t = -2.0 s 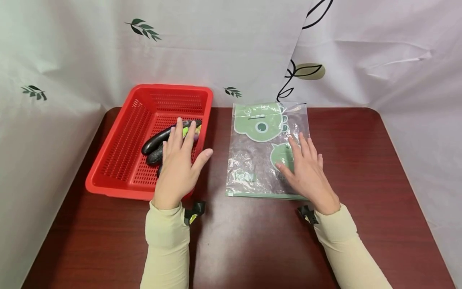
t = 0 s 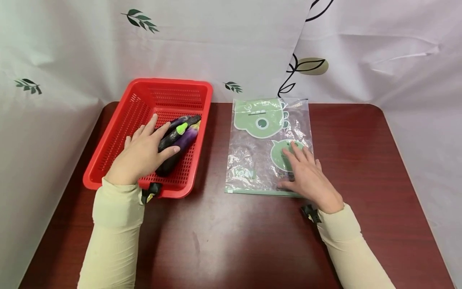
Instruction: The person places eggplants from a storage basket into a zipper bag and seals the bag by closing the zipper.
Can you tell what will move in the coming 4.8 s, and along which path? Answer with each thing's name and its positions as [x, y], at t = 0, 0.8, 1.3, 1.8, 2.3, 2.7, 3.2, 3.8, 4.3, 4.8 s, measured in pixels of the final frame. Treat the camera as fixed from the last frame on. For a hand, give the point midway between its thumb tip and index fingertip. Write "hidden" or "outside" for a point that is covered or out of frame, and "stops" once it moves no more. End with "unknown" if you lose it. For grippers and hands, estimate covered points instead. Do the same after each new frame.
dark purple eggplant: [170, 126] [170, 126] [169, 128] [167, 126] [166, 126] [164, 129] [161, 129] [158, 130] [162, 131] [164, 133]
left hand: [168, 135] [162, 132] [159, 141] [155, 138] [157, 142] [158, 142] [153, 136] [144, 133] [148, 136] [164, 144]
right hand: [279, 168] [274, 180] [274, 184] [277, 191] [276, 191] [279, 189] [279, 181] [279, 176] [274, 183] [275, 186]

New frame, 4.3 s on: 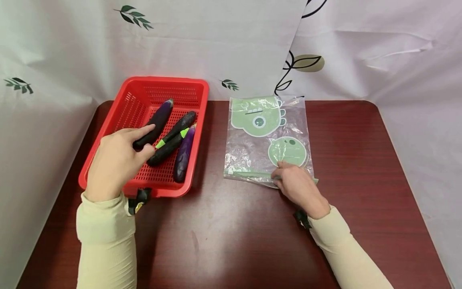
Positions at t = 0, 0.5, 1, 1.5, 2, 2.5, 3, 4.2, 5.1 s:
dark purple eggplant: [154, 125] [171, 131] [187, 134] [202, 143] [212, 151] [225, 163] [237, 174] [252, 171] [258, 167]
left hand: [143, 135] [159, 143] [176, 149] [191, 157] [198, 168] [210, 183] [224, 192] [243, 187] [250, 184]
right hand: [272, 181] [273, 184] [272, 182] [271, 175] [272, 170] stops

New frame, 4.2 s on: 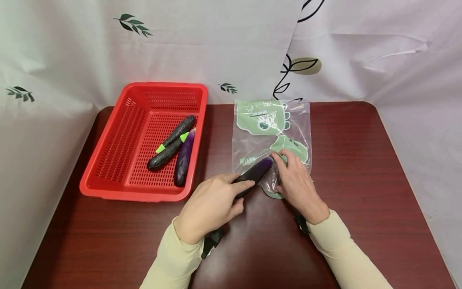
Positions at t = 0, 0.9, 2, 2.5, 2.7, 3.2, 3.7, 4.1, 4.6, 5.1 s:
dark purple eggplant: [252, 176] [258, 171] [262, 168] [264, 166] [265, 165] [267, 165] [270, 164] stops
left hand: [244, 192] [250, 188] [254, 181] [256, 181] [256, 180] [259, 182] [260, 183] [262, 183] stops

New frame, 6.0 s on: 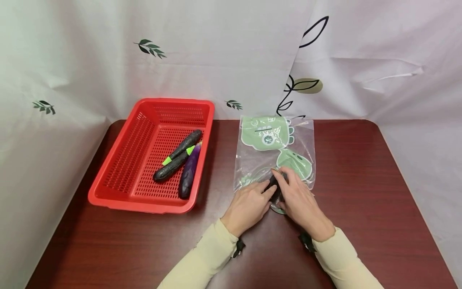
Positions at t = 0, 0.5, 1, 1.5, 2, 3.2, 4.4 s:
dark purple eggplant: [278, 175] [278, 175] [279, 172] [280, 169] [282, 166] [286, 163] [287, 162]
left hand: [271, 194] [273, 193] [273, 190] [272, 184] [273, 188] [274, 191] [249, 182]

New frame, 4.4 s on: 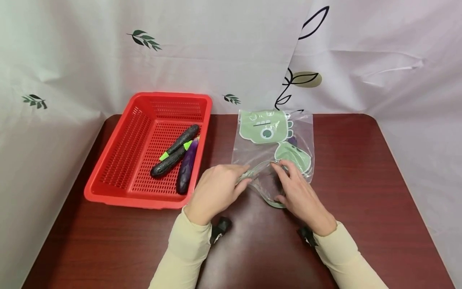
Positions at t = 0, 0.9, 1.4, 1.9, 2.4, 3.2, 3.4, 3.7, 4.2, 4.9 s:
left hand: [247, 178] [196, 154] [180, 149] [168, 141] [175, 152] [179, 159] [178, 160] [179, 163] [183, 171] [183, 169]

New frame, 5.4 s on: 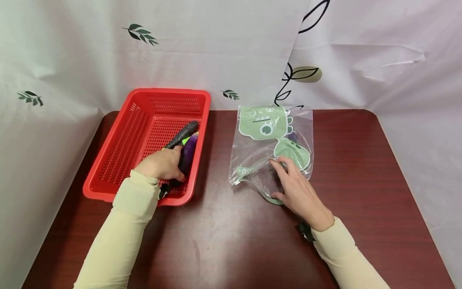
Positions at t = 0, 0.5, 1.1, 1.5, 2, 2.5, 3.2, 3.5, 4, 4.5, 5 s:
purple eggplant with yellow-green stem: [186, 160] [184, 156] [179, 149] [179, 144] [181, 137] [192, 140] [214, 154] [223, 160] [229, 176] [234, 191] [240, 192]
left hand: [179, 164] [175, 161] [170, 158] [169, 154] [167, 149] [175, 152] [196, 168] [205, 175] [211, 191] [216, 204] [221, 205]

